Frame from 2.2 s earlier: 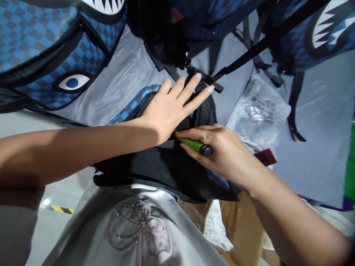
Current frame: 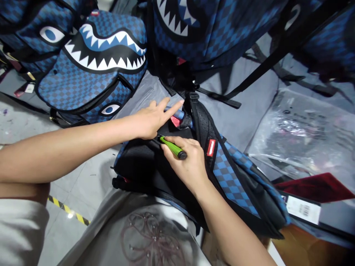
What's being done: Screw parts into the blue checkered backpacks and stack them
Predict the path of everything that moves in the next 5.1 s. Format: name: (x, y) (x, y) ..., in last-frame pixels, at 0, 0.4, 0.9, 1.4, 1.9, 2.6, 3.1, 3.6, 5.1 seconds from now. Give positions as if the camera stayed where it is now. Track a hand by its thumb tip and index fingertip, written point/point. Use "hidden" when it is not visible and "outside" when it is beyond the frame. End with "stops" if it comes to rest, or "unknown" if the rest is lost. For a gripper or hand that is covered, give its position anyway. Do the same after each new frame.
blue checkered backpack with black back panel: (191, 170) (188, 170) (185, 168) (186, 168) (186, 167) (185, 166) (185, 166) (184, 169) (187, 180)
left hand: (153, 132)/(183, 101) (155, 132)/(183, 102) (155, 132)/(182, 103) (158, 133)/(182, 102) (158, 132)/(183, 102) (157, 131)/(182, 102) (153, 126)/(180, 103) (153, 126)/(178, 103) (153, 136)/(173, 112)

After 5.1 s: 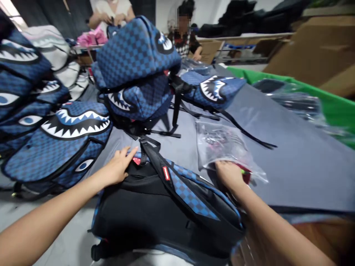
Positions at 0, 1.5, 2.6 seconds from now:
blue checkered backpack with black back panel: (164, 207) (146, 211) (143, 212)
left hand: (125, 171)/(137, 147) (123, 192)/(111, 165) (123, 192)/(110, 166)

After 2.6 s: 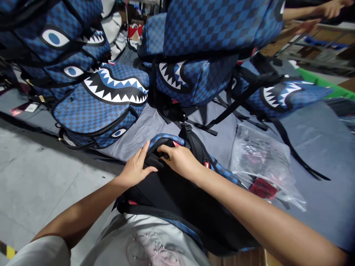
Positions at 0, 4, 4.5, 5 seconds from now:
blue checkered backpack with black back panel: hidden (156, 175) (153, 154) (163, 165)
left hand: (155, 168)/(149, 141) (114, 170)/(111, 163) (150, 193)/(155, 181) (205, 159)/(199, 146)
right hand: (162, 157)/(157, 152) (194, 185)/(182, 173) (187, 161)/(197, 159) (196, 176)/(201, 178)

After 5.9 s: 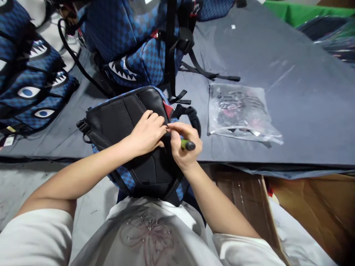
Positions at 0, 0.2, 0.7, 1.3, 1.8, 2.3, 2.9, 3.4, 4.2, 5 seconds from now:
blue checkered backpack with black back panel: (139, 144) (135, 141) (134, 135) (132, 135) (133, 134) (131, 131) (133, 132) (135, 135) (161, 157) (169, 178)
green pen-shaped tool with black cap: (186, 144) (195, 146) (190, 142) (188, 137) (185, 136) (187, 136) (188, 138) (190, 140) (305, 159) (186, 179)
left hand: (164, 142)/(162, 131) (165, 146)/(162, 136) (164, 144)/(161, 141) (163, 144)/(160, 142) (163, 143)/(160, 141) (164, 142)/(161, 141) (164, 142)/(161, 140) (164, 144)/(161, 142) (181, 160)/(167, 151) (162, 139)/(180, 104)
right hand: (177, 132)/(176, 126) (177, 139)/(178, 136) (172, 133)/(172, 143) (170, 132)/(171, 143) (168, 130)/(170, 142) (171, 131)/(172, 141) (171, 132)/(172, 141) (171, 134)/(171, 143) (234, 147)/(212, 127) (170, 163)/(163, 156)

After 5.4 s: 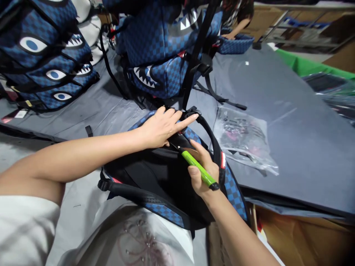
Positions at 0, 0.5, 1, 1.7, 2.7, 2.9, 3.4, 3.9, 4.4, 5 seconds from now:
blue checkered backpack with black back panel: (172, 176) (170, 169) (169, 164) (169, 164) (166, 163) (167, 164) (162, 163) (166, 161) (171, 168) (177, 176)
green pen-shaped tool with black cap: (199, 168) (191, 148) (187, 149) (190, 148) (183, 146) (184, 147) (184, 148) (180, 146) (186, 151) (182, 150)
left hand: (169, 141)/(196, 114) (173, 135)/(194, 112) (176, 128)/(191, 113) (175, 129)/(192, 113) (175, 128)/(192, 114) (174, 129)/(191, 114) (174, 128)/(191, 114) (176, 126)/(191, 113) (163, 140)/(192, 113) (151, 137)/(177, 106)
right hand: (188, 167)/(190, 143) (181, 151)/(178, 145) (181, 149)/(174, 144) (183, 149)/(173, 144) (181, 147)/(172, 142) (180, 148)/(172, 144) (178, 147)/(174, 143) (175, 144)/(172, 141) (179, 148)/(177, 145) (176, 149)/(172, 144)

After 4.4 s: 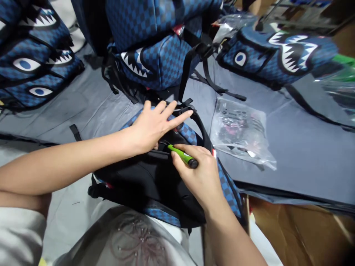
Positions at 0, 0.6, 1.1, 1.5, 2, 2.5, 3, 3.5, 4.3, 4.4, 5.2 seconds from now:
blue checkered backpack with black back panel: (166, 174) (173, 179) (175, 182) (169, 180) (163, 174) (165, 173) (162, 174) (159, 173) (150, 169) (150, 169) (152, 171)
green pen-shaped tool with black cap: (183, 155) (178, 152) (178, 154) (159, 148) (156, 147) (159, 147) (160, 148) (158, 146) (272, 168) (266, 159) hidden
left hand: (156, 141)/(189, 110) (143, 138)/(172, 101) (140, 133)/(159, 99) (138, 130)/(159, 101) (137, 128)/(159, 101) (137, 127)/(159, 102) (138, 127)/(159, 102) (138, 127)/(159, 102) (139, 128)/(156, 101) stops
right hand: (175, 152)/(172, 147) (171, 153)/(167, 147) (171, 153)/(168, 147) (152, 147)/(150, 141) (152, 146)/(149, 140) (152, 146)/(149, 139) (152, 145)/(149, 138) (152, 144)/(149, 138) (250, 150)/(239, 140) (257, 158)/(245, 152) (239, 150)/(232, 150)

